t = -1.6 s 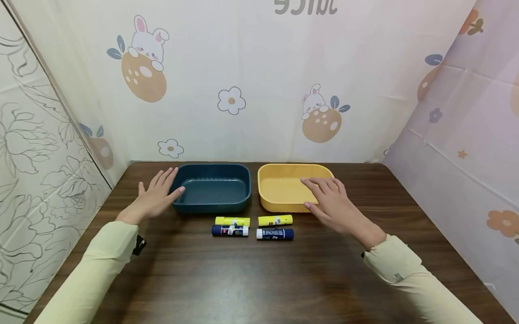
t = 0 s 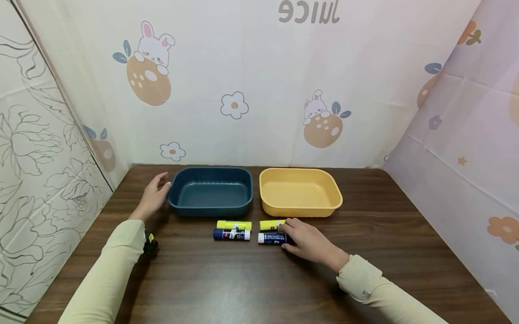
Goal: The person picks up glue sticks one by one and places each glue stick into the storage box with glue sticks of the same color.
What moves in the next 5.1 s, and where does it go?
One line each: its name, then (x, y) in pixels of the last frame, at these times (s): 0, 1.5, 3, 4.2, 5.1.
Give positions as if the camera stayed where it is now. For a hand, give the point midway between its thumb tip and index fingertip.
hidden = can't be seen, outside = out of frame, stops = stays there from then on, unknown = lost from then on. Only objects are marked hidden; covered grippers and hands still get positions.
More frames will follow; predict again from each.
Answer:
dark blue glue stick: (275, 238) (275, 236) (264, 197) (240, 179) (225, 180)
right hand: (289, 241) (289, 238) (279, 200) (254, 181) (239, 183)

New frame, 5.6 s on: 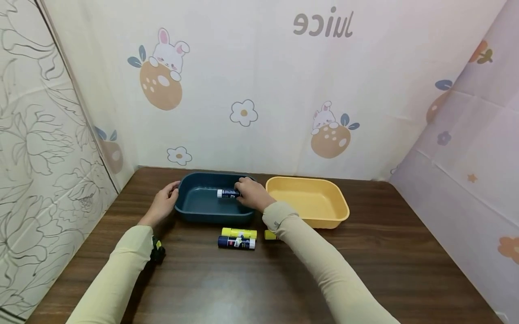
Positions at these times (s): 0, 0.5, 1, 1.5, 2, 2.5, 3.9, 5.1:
yellow glue stick: (272, 235) (272, 235) (272, 235) (272, 235) (272, 235) (272, 235) (286, 239) (286, 239)
right hand: (243, 195) (244, 198) (245, 199) (248, 192) (258, 195) (268, 210) (292, 238) (297, 237)

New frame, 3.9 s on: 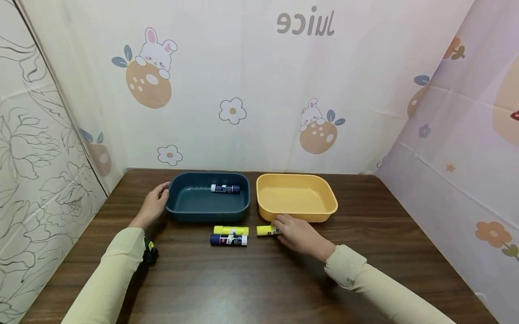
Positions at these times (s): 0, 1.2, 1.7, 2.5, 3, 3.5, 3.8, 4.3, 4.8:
yellow glue stick: (272, 230) (272, 230) (273, 232) (274, 222) (281, 202) (287, 187) (291, 183) (295, 181) (297, 185)
right hand: (283, 233) (288, 232) (288, 233) (289, 224) (295, 205) (301, 192) (304, 187) (309, 185) (310, 190)

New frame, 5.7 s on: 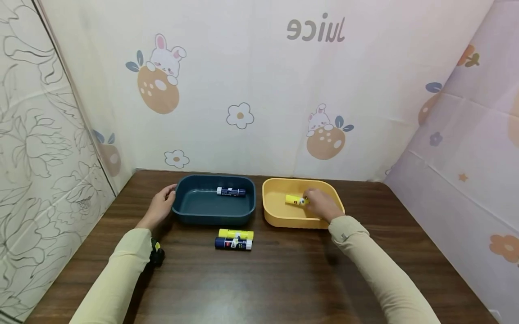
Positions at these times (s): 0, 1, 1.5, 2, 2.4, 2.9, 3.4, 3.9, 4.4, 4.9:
right hand: (313, 203) (315, 202) (315, 195) (301, 197) (282, 206) (259, 222) (249, 239) (247, 245) stops

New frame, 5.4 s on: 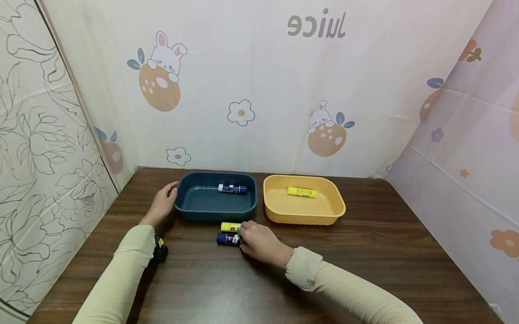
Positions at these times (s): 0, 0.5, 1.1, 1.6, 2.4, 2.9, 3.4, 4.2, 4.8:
dark blue glue stick: (234, 239) (234, 236) (233, 225) (234, 211) (236, 191) (234, 187) (233, 187) (231, 194) (229, 196)
right hand: (246, 242) (247, 239) (247, 227) (248, 214) (251, 195) (247, 188) (245, 189) (244, 195) (242, 197)

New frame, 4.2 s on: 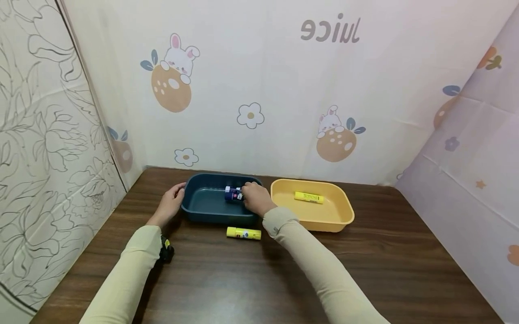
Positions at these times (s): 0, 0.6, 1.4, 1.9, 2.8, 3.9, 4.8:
right hand: (251, 198) (250, 200) (248, 197) (258, 204) (259, 234) stops

